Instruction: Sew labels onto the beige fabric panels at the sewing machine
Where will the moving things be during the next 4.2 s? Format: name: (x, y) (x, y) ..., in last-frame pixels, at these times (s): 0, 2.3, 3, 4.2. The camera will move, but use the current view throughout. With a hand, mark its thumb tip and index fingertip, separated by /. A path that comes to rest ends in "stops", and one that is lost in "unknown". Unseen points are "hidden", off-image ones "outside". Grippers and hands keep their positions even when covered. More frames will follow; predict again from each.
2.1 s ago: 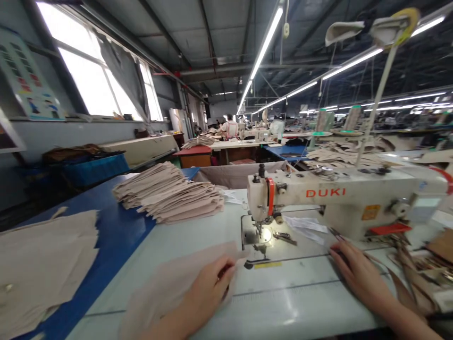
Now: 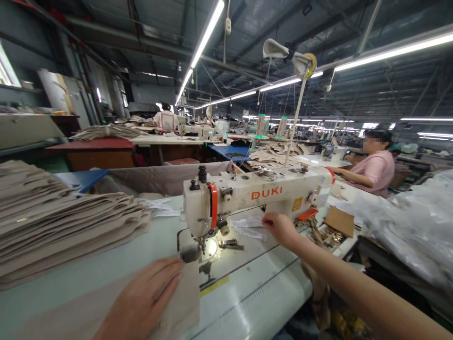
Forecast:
beige fabric panel with zipper: (120, 312) (99, 338) (113, 322) (103, 335)
white fabric label: (251, 223) (197, 285) (200, 279) (177, 279)
left hand: (178, 277)/(185, 270) (187, 285)/(193, 291) (187, 281)/(198, 282) (189, 299)/(200, 276)
right hand: (267, 224)/(263, 227) (201, 321)/(194, 323) (201, 319)/(194, 321) (205, 280)/(204, 280)

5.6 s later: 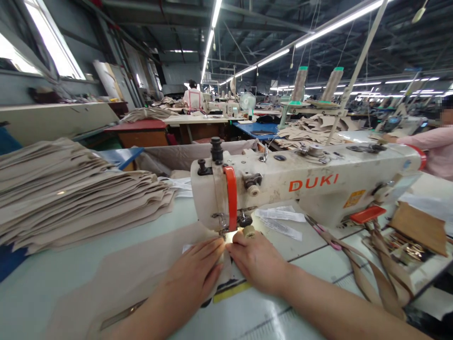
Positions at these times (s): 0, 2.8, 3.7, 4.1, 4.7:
beige fabric panel with zipper: hidden hidden hidden outside (140, 292)

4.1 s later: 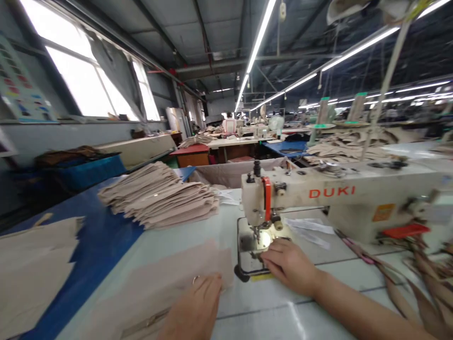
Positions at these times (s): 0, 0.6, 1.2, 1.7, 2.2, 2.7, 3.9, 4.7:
beige fabric panel with zipper: (159, 300) (204, 262) (210, 256) (203, 269) (192, 276) (194, 271) (202, 264) (199, 270)
white fabric label: hidden (305, 221) (309, 218) (280, 233) (241, 254) (250, 252) (253, 256) (241, 250)
left hand: (214, 297)/(225, 289) (235, 271)/(237, 250) (237, 266)/(239, 246) (256, 279)/(267, 257) (234, 253)/(240, 256) (238, 257)/(249, 262) (241, 256)/(253, 258) (248, 266)/(255, 254)
right hand: (266, 259)/(267, 267) (322, 225)/(321, 227) (319, 221)/(316, 226) (288, 260)/(287, 267) (265, 256)/(262, 261) (259, 283)/(255, 284) (261, 288)/(253, 284) (260, 261)/(258, 261)

